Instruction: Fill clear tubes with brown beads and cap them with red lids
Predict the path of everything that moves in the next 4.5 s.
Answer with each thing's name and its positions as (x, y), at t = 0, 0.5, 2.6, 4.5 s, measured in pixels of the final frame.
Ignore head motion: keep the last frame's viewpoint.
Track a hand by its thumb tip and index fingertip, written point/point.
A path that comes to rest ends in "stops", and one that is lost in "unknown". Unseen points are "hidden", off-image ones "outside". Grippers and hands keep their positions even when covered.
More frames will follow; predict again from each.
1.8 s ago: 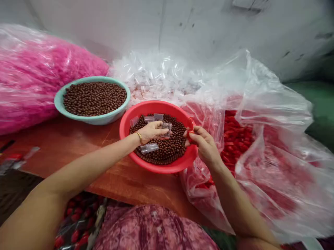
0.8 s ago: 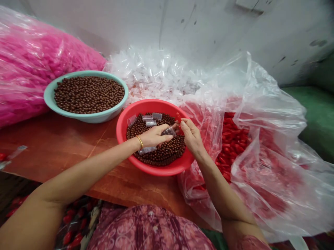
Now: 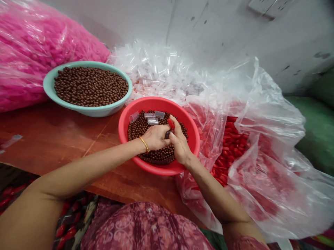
red lid: (171, 125) (176, 134) hidden hidden
clear plastic tube: (149, 148) (149, 148) (152, 145) (172, 141)
red lid: hidden hidden (227, 163) (191, 115)
left hand: (171, 141)/(168, 139) (180, 141)/(172, 138) (148, 148)/(147, 143) (174, 148)/(176, 144)
right hand: (170, 135)/(168, 117) (176, 117)/(174, 122) (220, 161)/(221, 161) (190, 117)/(182, 117)

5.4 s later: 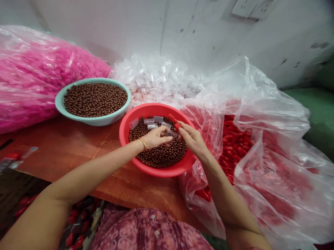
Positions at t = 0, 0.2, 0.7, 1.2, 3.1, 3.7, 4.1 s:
clear plastic tube: (170, 134) (167, 131) (166, 133) (169, 141) hidden hidden hidden
red lid: (177, 126) (174, 128) (168, 127) (174, 140) hidden hidden hidden
red lid: (173, 119) (162, 124) (162, 124) (162, 124) hidden hidden hidden
clear plastic tube: (134, 124) (134, 124) (134, 124) (134, 124) hidden hidden (150, 141)
left hand: (175, 140)/(173, 134) (173, 137)/(174, 134) (171, 138)/(169, 133) (173, 150)/(168, 145) (136, 124)/(138, 127) (153, 141)/(144, 137) (147, 142)/(146, 139)
right hand: (178, 129)/(172, 125) (174, 132)/(171, 125) (171, 130)/(169, 124) (175, 126)/(168, 122) (213, 156)/(214, 157) (213, 156)/(216, 155) (214, 155)/(216, 154)

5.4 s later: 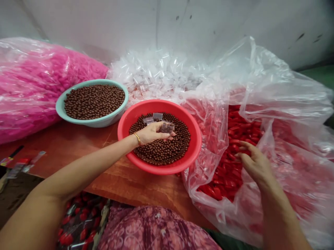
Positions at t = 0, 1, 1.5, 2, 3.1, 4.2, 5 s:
clear plastic tube: (167, 128) (164, 130) (166, 130) (166, 132) (162, 132) (164, 137) (169, 142)
red lid: hidden (183, 130) (186, 126) (184, 121) (169, 126) (169, 135) (174, 142)
left hand: (173, 137)/(173, 129) (173, 139)/(169, 135) (171, 139)/(169, 136) (169, 141)/(170, 138) (169, 136)/(166, 136) (173, 144)/(165, 147) (172, 152)/(169, 149)
right hand: (236, 149)/(234, 142) (172, 131)/(172, 129) (171, 126)/(169, 123) (174, 118)/(170, 123) (172, 134)/(166, 121) unknown

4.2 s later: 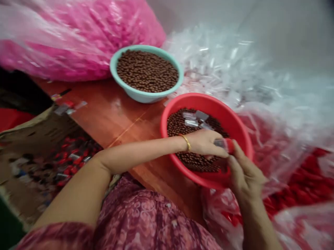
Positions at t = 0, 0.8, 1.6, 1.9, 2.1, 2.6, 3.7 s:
clear plastic tube: (221, 144) (240, 158) (231, 156) (179, 145) (146, 137) (141, 139) hidden
red lid: (230, 145) (261, 164) (259, 160) (187, 129) (148, 128) (144, 130) (221, 166)
left hand: (228, 157)/(219, 155) (220, 163)/(218, 158) (225, 161)/(218, 153) (186, 133)/(176, 139) (146, 119)/(144, 135) (144, 119)/(144, 135) (195, 157)/(193, 151)

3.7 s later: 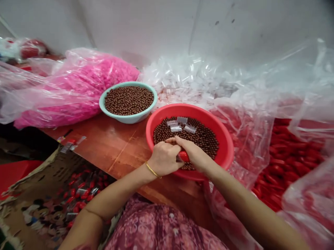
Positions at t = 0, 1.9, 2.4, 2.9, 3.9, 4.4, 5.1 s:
red lid: (183, 156) hidden hidden hidden (118, 148) stops
clear plastic tube: (176, 128) hidden hidden (201, 138) (196, 131) (193, 132) (192, 136)
red lid: hidden hidden hidden hidden (204, 124) (202, 128) (197, 133)
left hand: (180, 157)/(178, 153) (180, 127)/(177, 129) (179, 141)/(177, 144) (202, 142)/(201, 142) (203, 138)/(200, 134) (194, 140)/(196, 135) (193, 141)/(192, 139)
right hand: (173, 137)/(162, 144) (275, 154)/(284, 148) (254, 154)/(252, 148) (278, 159)/(291, 149) (212, 124)/(211, 125) (204, 134)/(199, 128) (198, 137)/(190, 128)

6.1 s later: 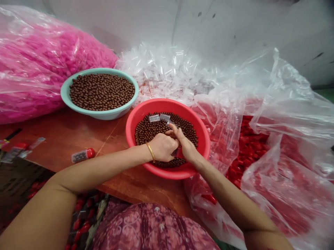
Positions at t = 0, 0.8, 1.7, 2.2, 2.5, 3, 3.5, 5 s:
clear plastic tube: (175, 151) hidden (111, 133) stops
red lid: (180, 152) hidden hidden hidden hidden hidden hidden (118, 140)
clear plastic tube: (154, 118) (154, 118) (171, 127) (183, 133) (178, 131) (172, 144) (183, 131) (179, 144)
red lid: hidden hidden hidden hidden (277, 145) (269, 148) (231, 141) (185, 143)
left hand: (175, 153)/(176, 147) (144, 128)/(141, 122) (167, 138)/(167, 140) (183, 141)/(186, 135) (180, 142)/(182, 134) (170, 150)/(170, 148) (185, 137)/(185, 131) (183, 155)/(180, 151)
right hand: (181, 125)/(166, 123) (218, 126)/(193, 127) (235, 144)/(244, 145) unknown

